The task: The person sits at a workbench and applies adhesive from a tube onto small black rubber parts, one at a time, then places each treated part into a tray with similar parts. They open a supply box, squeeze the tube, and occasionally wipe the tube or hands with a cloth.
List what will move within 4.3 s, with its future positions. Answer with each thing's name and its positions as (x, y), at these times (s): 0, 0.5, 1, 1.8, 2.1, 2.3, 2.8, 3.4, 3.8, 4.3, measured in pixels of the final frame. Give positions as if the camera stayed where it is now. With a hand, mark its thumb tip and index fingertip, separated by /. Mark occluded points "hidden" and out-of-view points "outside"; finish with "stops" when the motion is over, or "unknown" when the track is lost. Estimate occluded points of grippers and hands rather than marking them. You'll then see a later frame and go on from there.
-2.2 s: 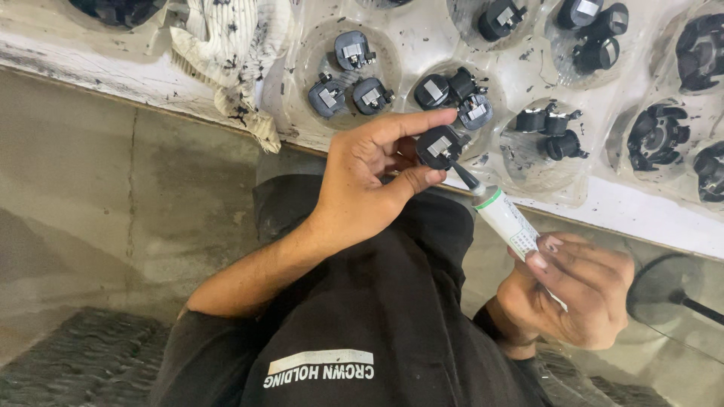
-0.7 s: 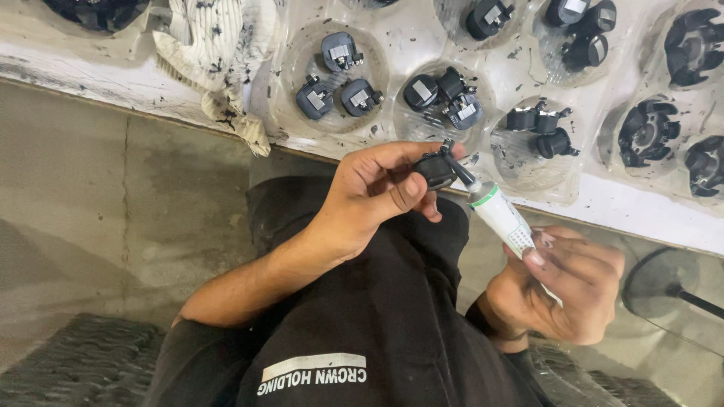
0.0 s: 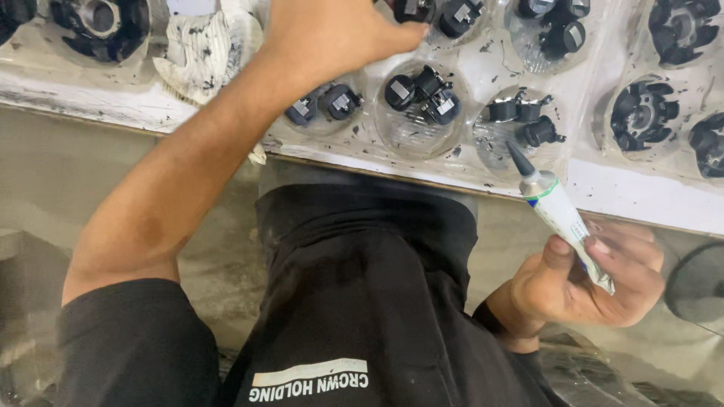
white adhesive tube with black nozzle: (559, 213) (548, 204) (543, 205) (513, 223) (506, 217) (503, 218) (505, 221) (504, 218) (504, 214) (516, 223)
small black part with label: hidden outside outside (427, 147) (422, 142) (425, 143) (428, 144) (428, 144) (435, 149) (449, 175)
left hand: (413, 36)/(388, 7) (431, 14)/outside outside (420, 167)/(429, 115) (418, 166)/(431, 105) (422, 169)/(435, 107) (431, 168)/(440, 108) (431, 167)/(435, 111) (441, 170)/(444, 118) (445, 194)/(455, 154)
right hand: (562, 235)/(599, 249) (553, 227)/(587, 237) (552, 231)/(577, 221) (513, 229)/(550, 260) (512, 220)/(546, 254) (513, 221)/(543, 255) (510, 226)/(537, 258) (513, 227)/(536, 255) (510, 228)/(543, 257) (519, 237)/(553, 265)

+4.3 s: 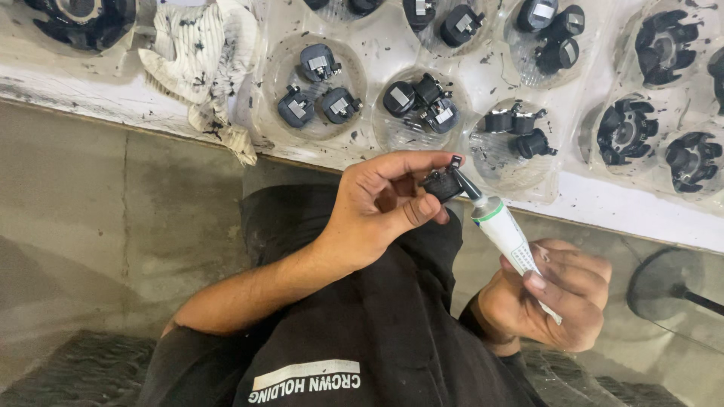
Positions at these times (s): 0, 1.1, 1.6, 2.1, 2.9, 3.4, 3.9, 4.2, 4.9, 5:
white adhesive tube with black nozzle: (505, 233) (526, 237) (506, 244) (511, 234) (551, 226) (497, 245) stops
small black part with label: (442, 184) hidden outside outside stops
small black part with label: (399, 97) (399, 97) (399, 97) (399, 97) (421, 109) (433, 172) stops
right hand: (507, 247)/(540, 275) (531, 251)/(561, 277) (510, 258)/(541, 275) (516, 252)/(545, 266) (552, 260)/(578, 251) (498, 246)/(537, 282) (494, 245)/(529, 278) (503, 246)/(524, 279) (499, 248)/(526, 282) (497, 248)/(526, 281)

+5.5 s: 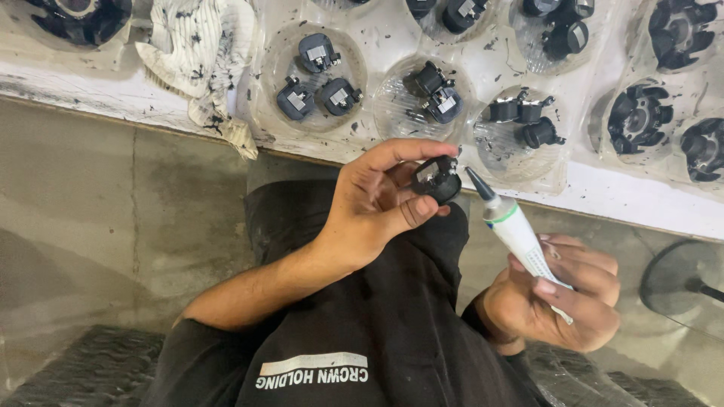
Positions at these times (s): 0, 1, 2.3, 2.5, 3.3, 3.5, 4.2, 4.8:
white adhesive tube with black nozzle: (518, 236) (497, 232) (543, 234) (542, 226) (513, 234) (495, 245) (493, 257) (484, 245)
small black part with label: (436, 179) (429, 182) hidden hidden (391, 97) stops
small black part with label: (443, 105) (443, 105) (443, 105) (436, 122) (405, 189) (397, 164) (423, 179) (421, 178)
left hand: (431, 201)/(441, 152) (411, 193)/(438, 167) (418, 130)/(421, 92) (428, 104)/(432, 99) (421, 211)/(413, 173) (408, 192)/(391, 161) (420, 198)/(431, 144) (415, 195)/(431, 142)
right hand: (513, 243)/(551, 283) (499, 236)/(528, 274) (541, 250)/(570, 275) (538, 241)/(565, 266) (508, 254)/(533, 260) (491, 256)/(516, 274) (492, 253)/(521, 288) (486, 251)/(516, 285)

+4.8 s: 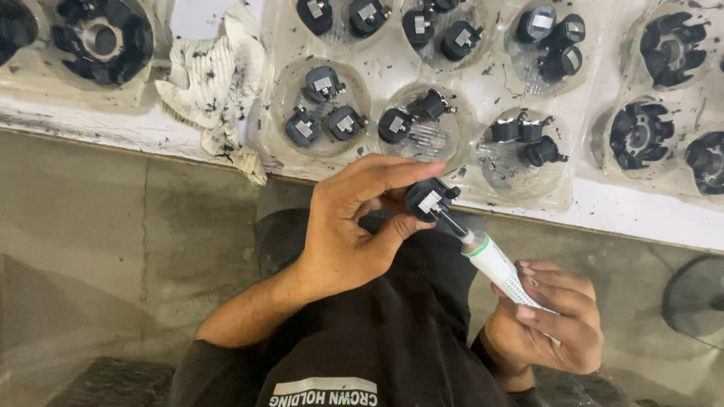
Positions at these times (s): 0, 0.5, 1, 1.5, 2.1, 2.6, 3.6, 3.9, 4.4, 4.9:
white adhesive tube with black nozzle: (494, 266) (503, 275) (503, 274) (519, 282) (512, 274) (577, 283) (552, 252) (568, 259) (524, 267) (510, 260)
small black part with label: (428, 200) (430, 207) (429, 202) (450, 232) (444, 222) (430, 169) (428, 152) stops
small black part with label: (430, 106) (430, 106) (430, 106) (430, 106) (430, 106) (430, 106) (430, 106) (446, 110) (432, 184) (436, 193)
left hand: (423, 217)/(437, 166) (427, 228)/(440, 171) (429, 229)/(433, 168) (441, 255)/(455, 204) (429, 239)/(450, 203) (424, 188)/(430, 140) (437, 119)/(420, 89) (444, 118)/(444, 83) (438, 203)/(450, 159) (425, 203)/(448, 162)
right hand: (497, 273)/(530, 307) (511, 276)/(534, 315) (509, 274)/(540, 316) (535, 281)/(562, 326) (513, 281)/(543, 316) (567, 300)/(606, 330) (556, 268)/(584, 296) (575, 280)/(602, 308) (538, 280)/(573, 296) (517, 267)/(561, 304)

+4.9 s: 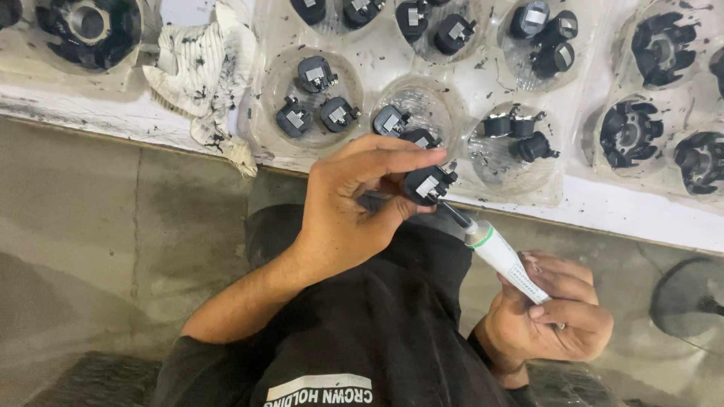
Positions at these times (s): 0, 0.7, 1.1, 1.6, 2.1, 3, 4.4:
white adhesive tube with black nozzle: (499, 256) (496, 263) (497, 263) (508, 268) (508, 267) (512, 267) (600, 270)
small black part with label: (425, 184) (427, 194) (428, 192) (436, 201) (445, 217) (434, 209) hidden
left hand: (416, 197)/(438, 155) (421, 214)/(437, 161) (422, 212)/(437, 160) (436, 227)/(442, 174) (435, 241)/(449, 193) (413, 218)/(437, 183) (436, 112)/(466, 83)
right hand: (505, 261)/(548, 299) (512, 262)/(530, 313) (515, 262)/(531, 312) (518, 271)/(547, 320) (528, 266)/(552, 316) (528, 273)/(562, 315) (599, 292)/(613, 323)

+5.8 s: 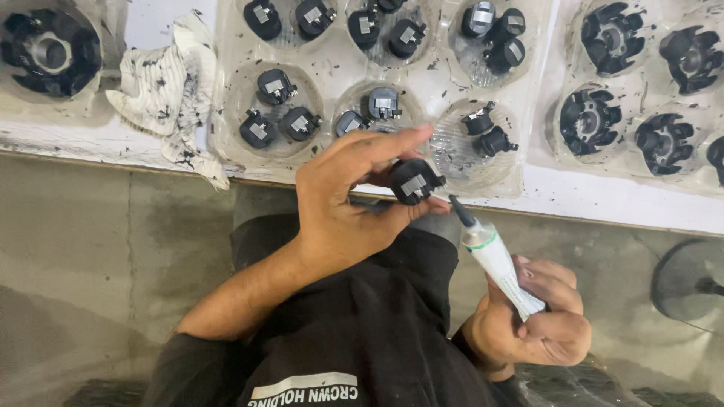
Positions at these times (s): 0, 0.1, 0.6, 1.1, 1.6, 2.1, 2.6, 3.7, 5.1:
white adhesive tube with black nozzle: (494, 260) (489, 257) (481, 247) (484, 245) (480, 244) (484, 245) (493, 247) (553, 269) (557, 285)
small black part with label: (413, 182) (407, 177) (410, 179) (414, 181) (409, 178) (412, 181) (429, 204) (429, 145) (443, 171)
left hand: (436, 200)/(424, 142) (436, 198)/(423, 139) (407, 194)/(420, 145) (411, 200)/(427, 150) (408, 200)/(418, 147) (420, 207)/(424, 150) (423, 225)/(437, 184) (428, 177)/(439, 127) (466, 132)/(482, 133)
right hand: (486, 263)/(528, 306) (484, 259)/(525, 305) (485, 248)/(517, 296) (502, 245)/(528, 292) (498, 244)/(524, 290) (500, 247)/(533, 289) (507, 245)/(528, 295) (545, 277)/(587, 317) (565, 301)/(591, 340)

